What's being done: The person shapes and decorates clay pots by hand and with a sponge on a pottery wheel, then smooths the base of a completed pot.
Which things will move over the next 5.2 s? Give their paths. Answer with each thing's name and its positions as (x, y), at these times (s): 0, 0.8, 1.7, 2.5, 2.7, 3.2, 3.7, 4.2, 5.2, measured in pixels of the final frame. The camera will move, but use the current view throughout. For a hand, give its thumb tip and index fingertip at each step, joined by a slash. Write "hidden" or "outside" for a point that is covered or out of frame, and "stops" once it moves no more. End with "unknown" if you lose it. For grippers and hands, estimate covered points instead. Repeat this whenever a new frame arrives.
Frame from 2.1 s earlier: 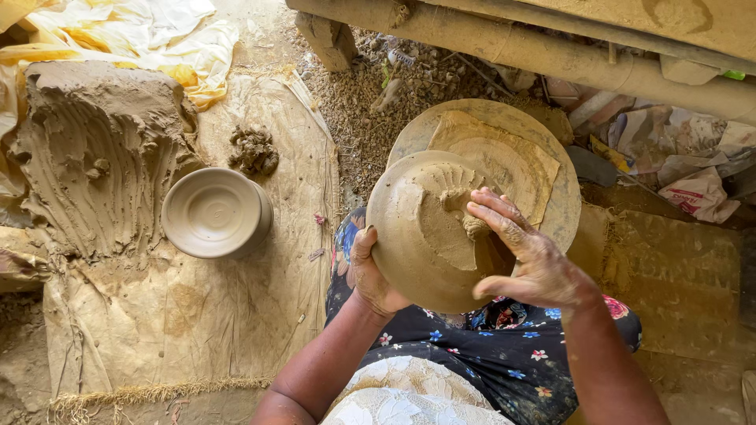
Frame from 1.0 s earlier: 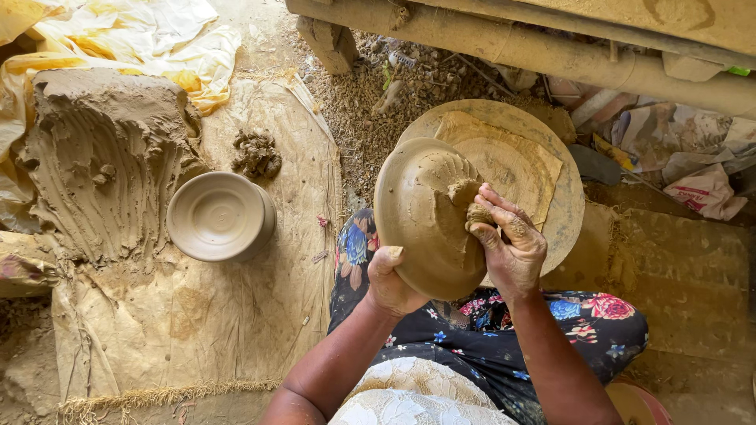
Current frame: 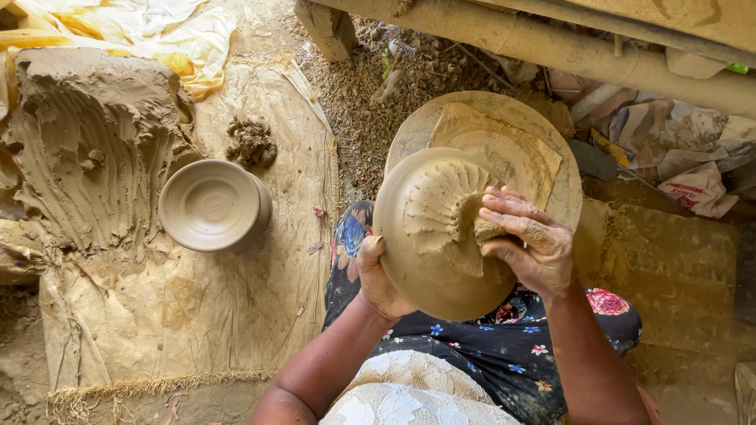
domed clay lid with knob: (446, 234) (433, 220) (440, 212) (446, 234) (442, 231) (441, 227) (441, 227) (437, 237) (456, 244)
left hand: (379, 238)/(429, 206) (380, 238)/(432, 205) (422, 265)/(461, 232) (377, 235)/(432, 209) (374, 228)/(429, 203) (384, 238)/(439, 209) (401, 253)/(453, 223) (392, 234)/(446, 214) (434, 249)/(477, 239)
right hand: (481, 257)/(483, 212) (465, 252)/(474, 203) (482, 228)/(491, 195) (485, 253)/(488, 214) (478, 295)/(486, 210) (466, 286)/(486, 209) (470, 255)/(508, 191) (465, 270)/(476, 199) (481, 225)/(481, 212)

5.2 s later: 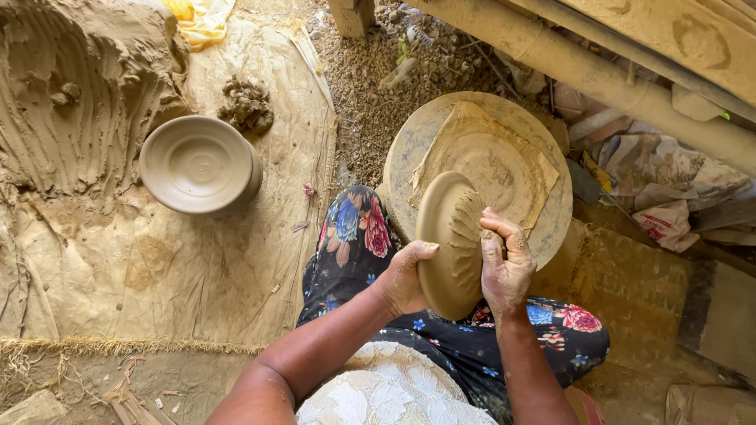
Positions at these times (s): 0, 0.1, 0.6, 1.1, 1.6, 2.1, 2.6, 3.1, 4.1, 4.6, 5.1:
domed clay lid with knob: (454, 244) (454, 243) (466, 236) (469, 226) (457, 238) (484, 227) (456, 235) (460, 231) (459, 225) (472, 237) (461, 224)
left hand: (433, 247)/(473, 242) (429, 249)/(469, 248) (419, 218)/(472, 219) (461, 269)/(489, 256) (432, 238)/(476, 234) (483, 300)/(504, 267) (429, 242)/(470, 233) (405, 213)/(465, 207) (438, 250)/(478, 238) (412, 227)/(469, 218) (449, 266)/(482, 247)
right hand: (483, 230)/(484, 217) (482, 231)/(483, 216) (488, 245)/(503, 209) (492, 228)/(509, 203) (488, 229)/(498, 201) (533, 215)/(529, 192) (492, 223)/(495, 196) (485, 246)/(509, 192) (496, 217)/(500, 187) (508, 244)/(525, 190) (499, 222)/(537, 176)

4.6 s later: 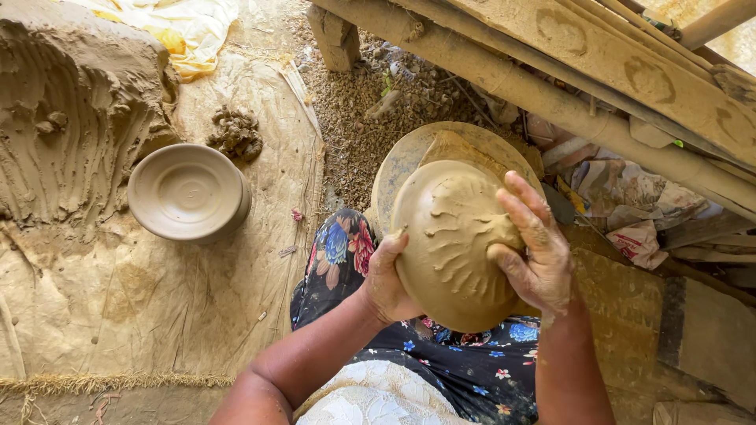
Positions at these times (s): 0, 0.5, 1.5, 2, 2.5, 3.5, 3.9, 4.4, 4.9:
domed clay lid with knob: (458, 246) (448, 234) (464, 263) (463, 271) (462, 279) (445, 274) (443, 286) stops
left hand: (401, 237)/(455, 228) (438, 276)/(469, 257) (385, 229)/(464, 238) (394, 231)/(457, 235) (392, 235)/(455, 242) (372, 244)/(442, 245) (368, 235)/(438, 246) (362, 243)/(438, 252) (360, 243)/(442, 254)
right hand: (493, 251)/(507, 200) (483, 232)/(518, 187) (500, 267)/(544, 211) (495, 280)/(530, 212) (494, 288)/(520, 224) (471, 278)/(500, 234) (470, 287)/(476, 245) (477, 293)/(480, 246) (477, 290)/(482, 250)

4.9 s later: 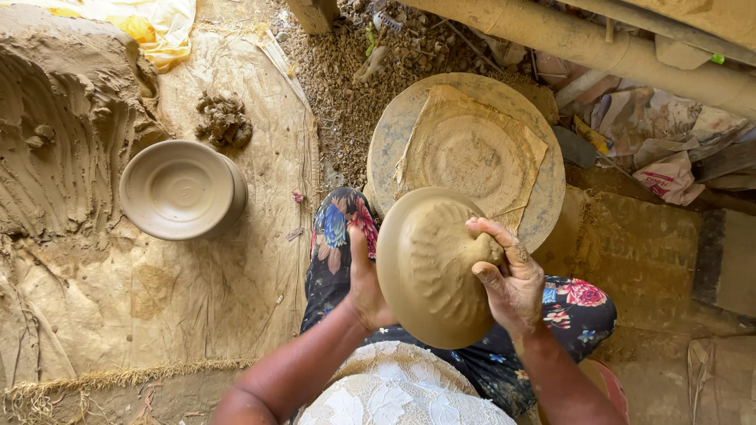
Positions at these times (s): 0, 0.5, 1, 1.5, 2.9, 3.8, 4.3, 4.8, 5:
domed clay lid with knob: (439, 267) (436, 264) (435, 271) (430, 265) (433, 274) (430, 242) (439, 263) (442, 273) (441, 278)
left hand: (351, 229)/(439, 231) (349, 237)/(435, 235) (354, 239)/(430, 239) (378, 269)/(422, 256) (368, 240)/(422, 241) (371, 243)/(418, 228) (381, 244)/(422, 239) (382, 242)/(427, 246) (385, 241)/(429, 249)
right hand: (477, 268)/(482, 223) (474, 271)/(480, 218) (472, 281)/(469, 222) (470, 265)/(457, 249) (476, 280)/(456, 252) (463, 259)/(472, 219) (469, 276)/(470, 260) (471, 295)/(459, 262) (487, 304)/(473, 229)

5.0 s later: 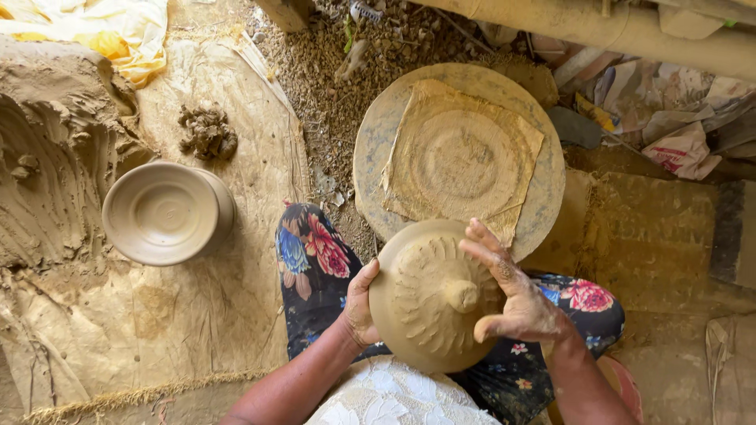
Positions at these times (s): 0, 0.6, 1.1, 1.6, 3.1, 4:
domed clay lid with knob: (437, 295) (462, 223) (461, 174) stops
left hand: (375, 259)/(424, 262) (369, 175)/(414, 188) (277, 180)/(317, 169) (380, 118)/(370, 127) (374, 196)/(377, 201) (365, 144)/(349, 149)
right hand: (482, 336)/(466, 250) (472, 225)/(483, 190) (462, 170)/(475, 145) (516, 183)/(509, 160) (505, 185)/(509, 175) (504, 186)/(511, 171)

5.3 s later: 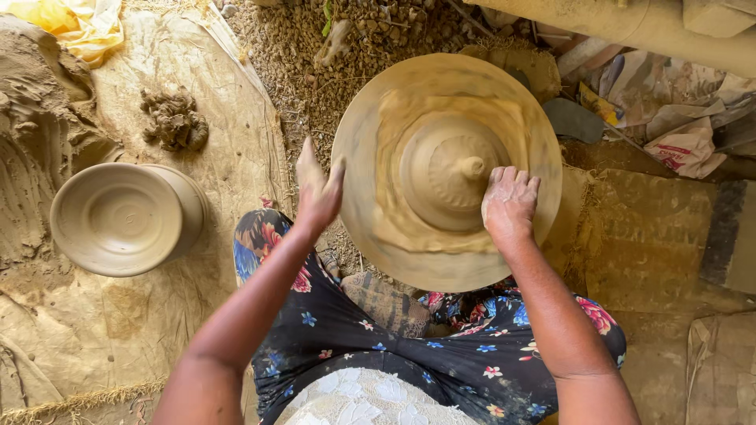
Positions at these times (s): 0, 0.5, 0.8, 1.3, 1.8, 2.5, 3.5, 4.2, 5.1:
domed clay lid with knob: (454, 171) (456, 169) (453, 169) (459, 177) (456, 174) (459, 168) (459, 169) (456, 161) (467, 156)
left hand: (341, 160)/(305, 138) (358, 149)/(342, 154) (358, 218)/(324, 205) (357, 116)/(336, 122) (341, 163)/(309, 154) (407, 302)/(402, 287) (406, 293)/(401, 278) (417, 294)/(415, 274) (419, 298)/(416, 276)
right hand: (498, 188)/(506, 175) (497, 187)/(504, 179) (495, 183)/(502, 176) (497, 185)/(506, 175) (492, 178)/(502, 153) (453, 222)/(488, 158) (451, 224)/(488, 163) (446, 228)/(479, 173) (447, 228)/(481, 174)

